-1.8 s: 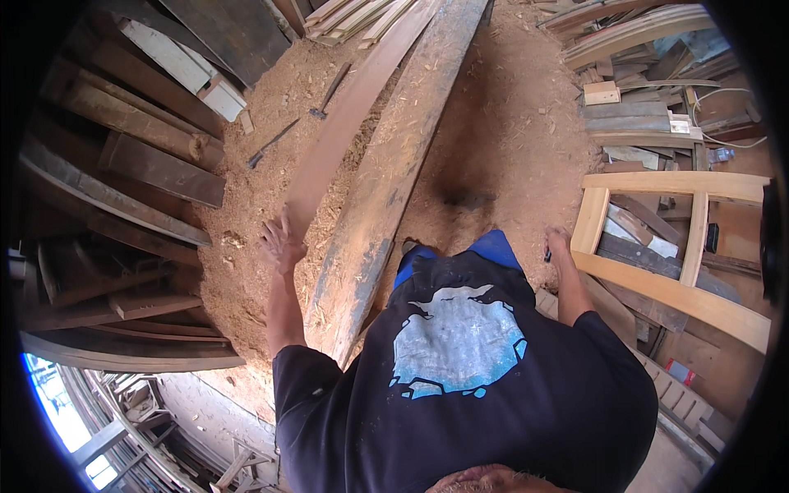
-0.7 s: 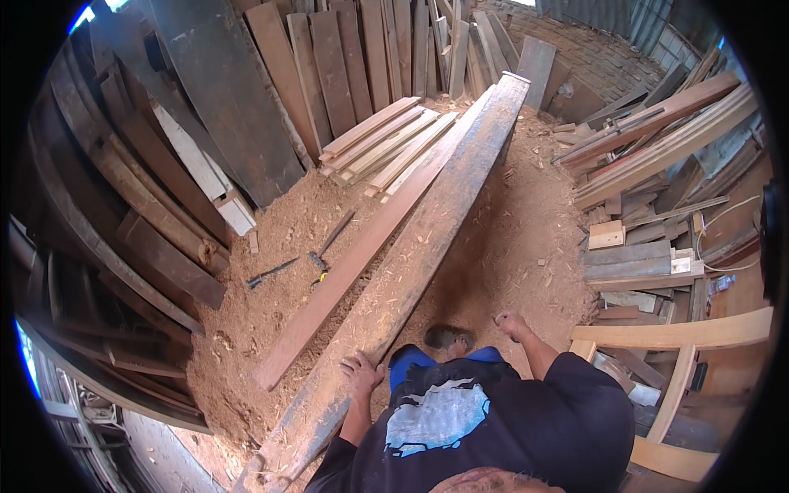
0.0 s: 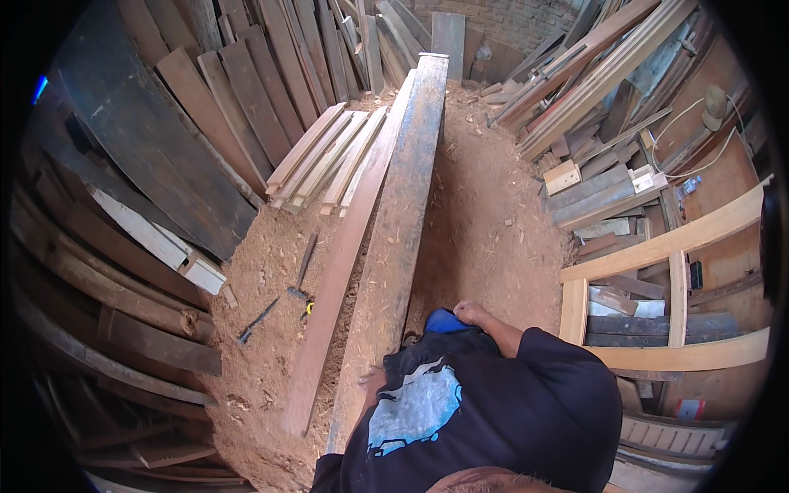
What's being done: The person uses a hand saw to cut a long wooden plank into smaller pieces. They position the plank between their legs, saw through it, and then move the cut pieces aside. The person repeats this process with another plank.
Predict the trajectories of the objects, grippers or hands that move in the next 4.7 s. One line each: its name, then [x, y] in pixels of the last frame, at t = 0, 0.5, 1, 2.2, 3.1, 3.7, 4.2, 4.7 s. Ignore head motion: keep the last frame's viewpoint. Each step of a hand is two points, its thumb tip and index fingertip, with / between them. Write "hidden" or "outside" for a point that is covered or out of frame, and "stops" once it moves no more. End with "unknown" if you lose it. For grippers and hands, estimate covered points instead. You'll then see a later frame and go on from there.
long pale grooved plank: [613, 76] [613, 76] [613, 76] [613, 76] [613, 76] [613, 76] [631, 79] [634, 91]
black-handled metal try square: hidden hidden hidden [558, 236] [601, 106] [625, 89] [624, 76] hidden
left hand: [384, 370]/[361, 364] [385, 370]/[371, 364] [387, 379]/[380, 375] [470, 170]/[465, 170] [494, 164]/[486, 167] [519, 135]/[515, 141] [513, 105]/[509, 109] [512, 122]/[508, 124]
right hand: [457, 313]/[455, 314] [466, 312]/[466, 314] [502, 294]/[499, 295] [560, 225]/[559, 225] [608, 100]/[608, 101] [629, 82]/[632, 87] [624, 62]/[636, 76] [629, 77]/[636, 84]

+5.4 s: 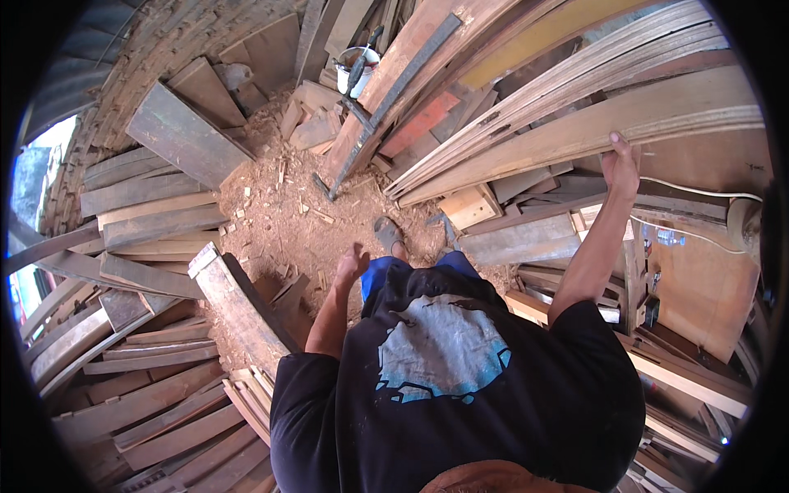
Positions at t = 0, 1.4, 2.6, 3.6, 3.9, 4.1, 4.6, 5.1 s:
long pale grooved plank: [604, 129] [652, 118] outside outside outside [312, 482] [276, 403] [271, 377]
black-handled metal try square: hidden [563, 272] outside outside outside outside [373, 487] [357, 451]
left hand: [369, 254]/[361, 244] [555, 319]/[522, 278] outside outside outside [426, 482]/[410, 487] [404, 415]/[392, 420] [412, 418]/[402, 417]
right hand: [612, 135]/[624, 115] [548, 288]/[558, 225] outside outside outside outside outside [333, 464]/[320, 454]

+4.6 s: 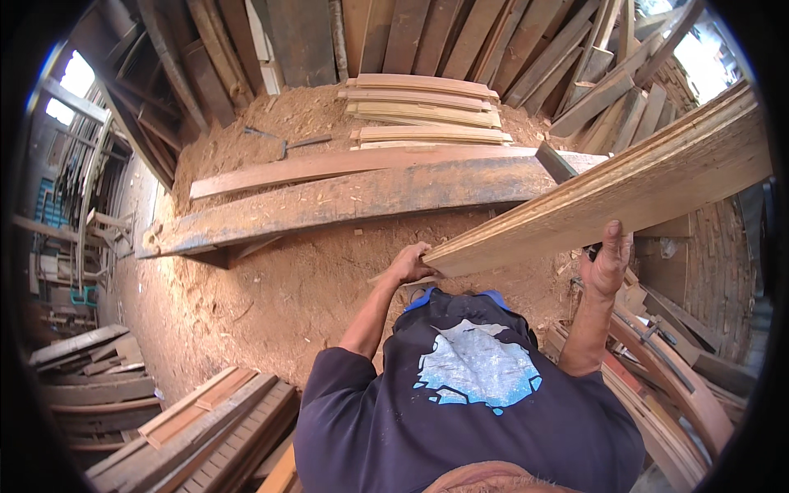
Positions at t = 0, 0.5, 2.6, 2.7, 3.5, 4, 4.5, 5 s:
long pale grooved plank: [616, 197] [623, 194] [431, 177] [428, 178] [225, 285] stops
black-handled metal try square: [584, 240] [587, 245] [494, 292] [494, 290] [469, 267] [314, 193] [266, 231] [244, 224]
left hand: [437, 272]/[432, 253] [422, 278]/[421, 264] [381, 241]/[384, 207] [381, 239]/[384, 206] [378, 284]/[364, 274] [384, 335]/[386, 337] [313, 324]/[318, 324] [405, 349]/[413, 350]
right hand: [615, 226]/[614, 198] [609, 218]/[608, 209] [497, 270]/[499, 270] [497, 268]/[498, 269] [480, 261]/[473, 257] [347, 195]/[325, 185] [257, 246]/[255, 233] [268, 259]/[259, 252]

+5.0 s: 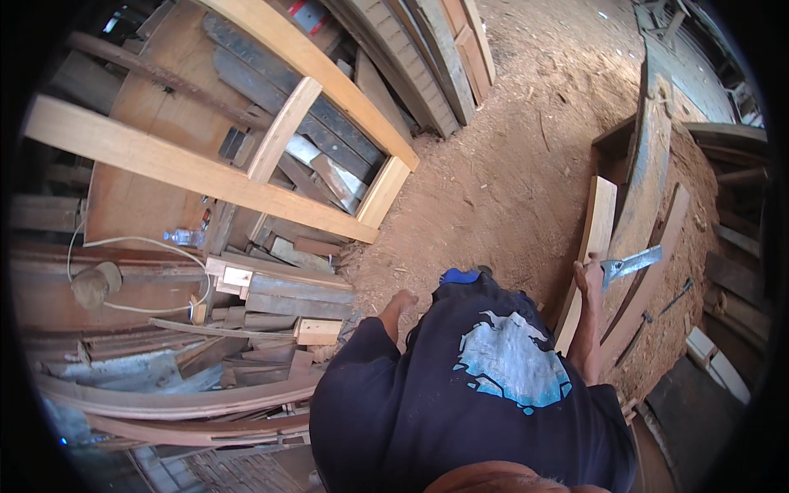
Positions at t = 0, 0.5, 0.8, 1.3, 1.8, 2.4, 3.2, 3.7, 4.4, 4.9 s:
black-handled metal try square: [623, 265] [603, 249] [598, 251] [604, 247] [606, 249] [609, 245] [551, 177] [470, 152] hidden hidden
left hand: [417, 297]/[412, 301] [458, 299]/[455, 303] [455, 293]/[453, 297] [463, 225]/[459, 226] [490, 189]/[486, 193] [472, 185]/[467, 186] [312, 112]/[290, 102] [314, 105]/[292, 97] outside outside
right hand: [577, 264]/[590, 254] [561, 271]/[572, 255] [557, 263]/[567, 258] [561, 250]/[567, 256] [564, 252]/[570, 257] [565, 250]/[572, 257] [515, 187]/[520, 191] [459, 174]/[463, 177] [465, 204]/[471, 202] [464, 200]/[463, 199]

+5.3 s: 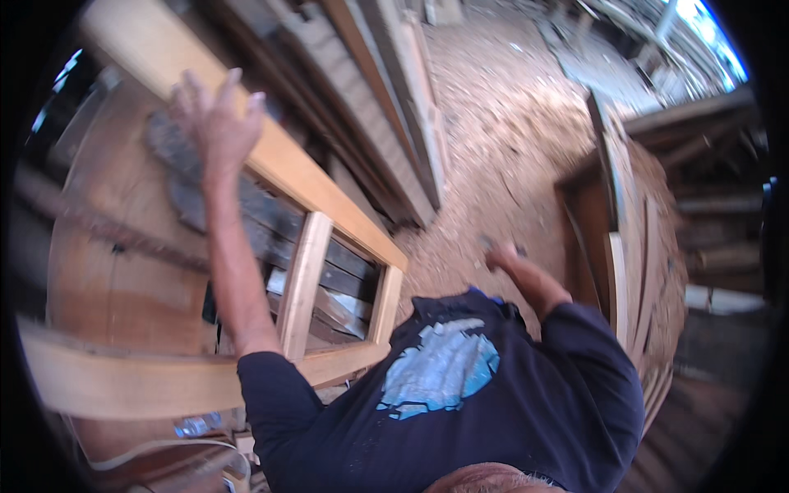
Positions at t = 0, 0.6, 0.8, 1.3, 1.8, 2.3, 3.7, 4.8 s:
black-handled metal try square: [491, 249] [483, 152] [484, 146] [487, 224] [437, 241] [484, 244] hidden hidden
left hand: [255, 94]/[236, 68] [451, 170]/[457, 136] [538, 214]/[553, 196] [563, 261]/[549, 259] [235, 275]/[205, 282] [128, 395]/[114, 431] [136, 385]/[118, 414] [181, 312]/[140, 336]
right hand: [489, 263]/[490, 260] [484, 169]/[488, 163] [478, 164]/[481, 157] [451, 209]/[450, 198] [458, 258]/[455, 247] [484, 253]/[479, 254] [453, 254]/[450, 253] [451, 266]/[449, 264]

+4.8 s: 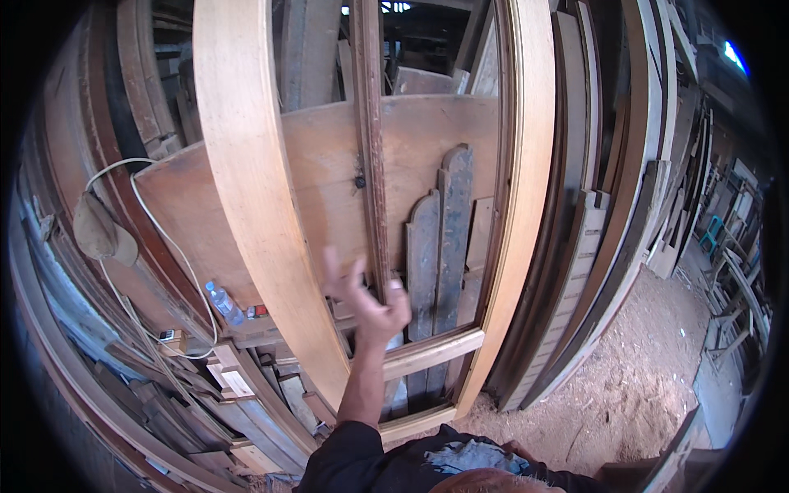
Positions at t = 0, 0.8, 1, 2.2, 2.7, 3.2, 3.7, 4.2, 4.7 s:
left hand: [390, 282]/[357, 254] [543, 193]/[521, 149] [540, 183]/[520, 145] [521, 136]/[518, 132] unknown
right hand: [494, 449]/[494, 446] [499, 464]/[500, 464] [498, 463]/[499, 463] [497, 460]/[499, 461] [497, 463]/[498, 467] [494, 464]/[494, 470] [497, 482]/[498, 484] [501, 480]/[499, 479] [499, 457]/[497, 454]

